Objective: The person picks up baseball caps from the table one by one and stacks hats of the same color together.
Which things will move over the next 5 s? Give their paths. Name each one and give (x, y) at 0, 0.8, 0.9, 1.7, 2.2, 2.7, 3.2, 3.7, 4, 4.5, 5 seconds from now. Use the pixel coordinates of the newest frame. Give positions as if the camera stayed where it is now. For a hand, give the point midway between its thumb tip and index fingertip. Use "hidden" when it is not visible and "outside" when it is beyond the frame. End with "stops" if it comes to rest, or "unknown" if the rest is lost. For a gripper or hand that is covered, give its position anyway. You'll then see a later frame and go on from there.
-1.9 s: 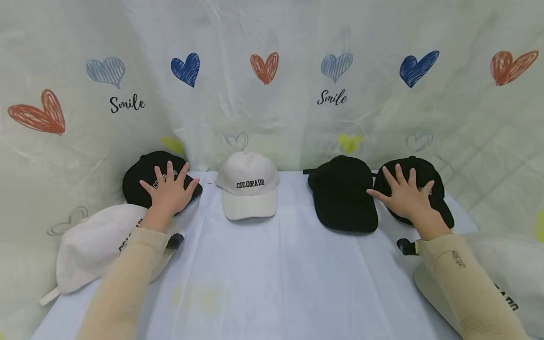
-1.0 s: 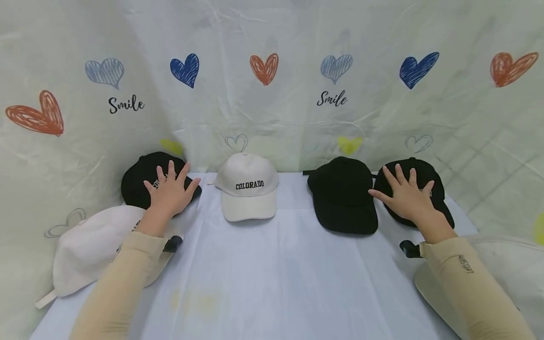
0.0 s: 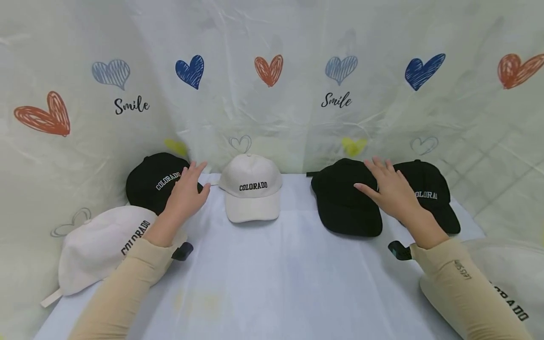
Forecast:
left hand: (213, 173) (220, 179) (222, 182) (226, 191) (227, 193) (227, 194) (228, 195) stops
right hand: (368, 173) (318, 180) (314, 181) (292, 197) (290, 197) (289, 198) (287, 200) stops

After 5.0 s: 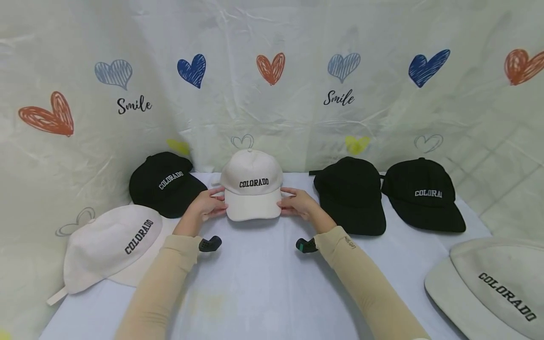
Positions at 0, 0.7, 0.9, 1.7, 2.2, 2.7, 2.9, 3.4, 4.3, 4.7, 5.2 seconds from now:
white Colorado baseball cap: (252, 184) (252, 188) (253, 190) (254, 197) (251, 204) (250, 209) (249, 211) (250, 218) (247, 228) (247, 231) (248, 234)
left hand: (233, 197) (232, 200) (232, 202) (232, 208) (228, 215) (225, 218) (225, 221) (225, 225) (222, 235) (222, 239) (222, 243)
right hand: (286, 196) (287, 199) (288, 201) (290, 210) (287, 217) (287, 225) (287, 228) (288, 235) (288, 241) (287, 245) (290, 250)

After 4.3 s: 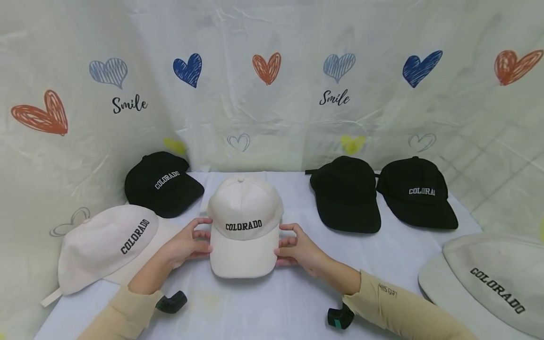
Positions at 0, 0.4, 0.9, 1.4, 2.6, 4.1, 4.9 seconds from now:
left hand: (219, 235) (218, 239) (218, 242) (219, 244) (219, 246) (199, 216) (186, 235)
right hand: (285, 239) (284, 243) (287, 249) (288, 248) (289, 251) (250, 232) (204, 214)

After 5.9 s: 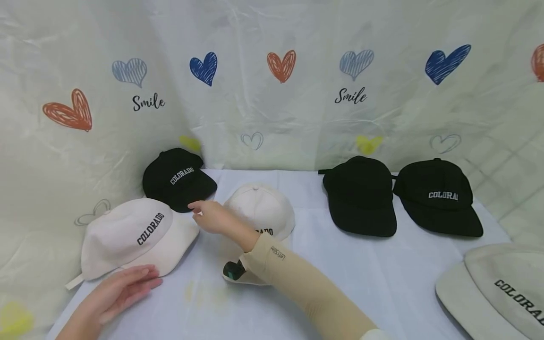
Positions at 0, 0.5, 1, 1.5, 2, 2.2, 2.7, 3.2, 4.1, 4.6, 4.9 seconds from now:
white Colorado baseball cap: (137, 237) (137, 237) (135, 237) (135, 237) (132, 237) (132, 236) (129, 236) (127, 237) (127, 230) (127, 222) (133, 218)
left hand: (156, 271) (132, 272) (121, 277) (121, 276) (121, 275) (122, 275) (122, 274) (122, 272) (111, 266) (108, 258) (110, 253)
right hand: (197, 212) (192, 222) (195, 223) (195, 222) (195, 222) (194, 220) (188, 223) (186, 230) (186, 228) (188, 223) (194, 221)

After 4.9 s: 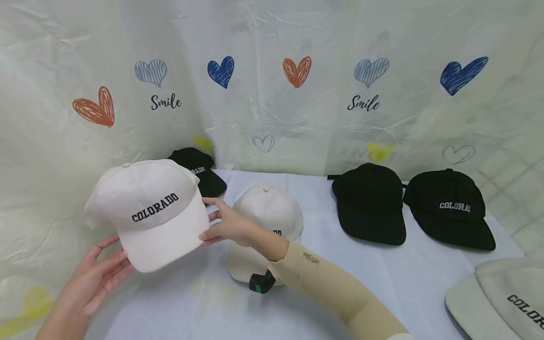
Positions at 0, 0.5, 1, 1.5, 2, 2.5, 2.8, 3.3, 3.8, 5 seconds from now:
white Colorado baseball cap: (150, 212) (166, 203) (192, 191) (218, 181) (236, 179) (250, 175) (257, 176) (269, 183) (272, 188) (269, 208)
left hand: (126, 246) (142, 235) (169, 216) (194, 203) (211, 196) (224, 189) (231, 188) (240, 192) (242, 196) (240, 216)
right hand: (206, 219) (221, 211) (244, 205) (266, 200) (280, 198) (294, 192) (300, 195) (307, 206) (307, 213) (302, 235)

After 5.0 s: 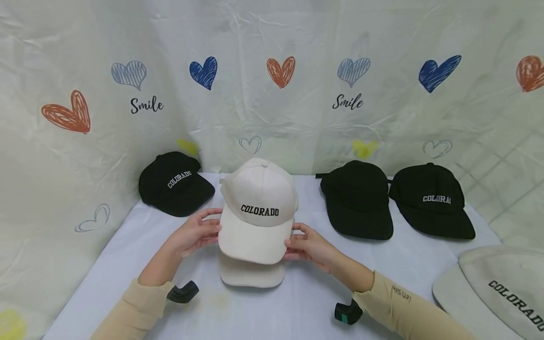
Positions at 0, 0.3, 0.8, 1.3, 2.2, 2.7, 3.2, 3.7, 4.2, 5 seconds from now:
white Colorado baseball cap: (258, 210) (257, 212) (254, 221) (254, 226) stops
left hand: (229, 219) (228, 222) (227, 231) (228, 236) (231, 232) (232, 231) (232, 232) (231, 235) (230, 234) (218, 205)
right hand: (293, 236) (293, 234) (291, 240) (291, 242) (294, 236) (294, 238) (295, 240) (295, 242) (295, 241) (322, 233)

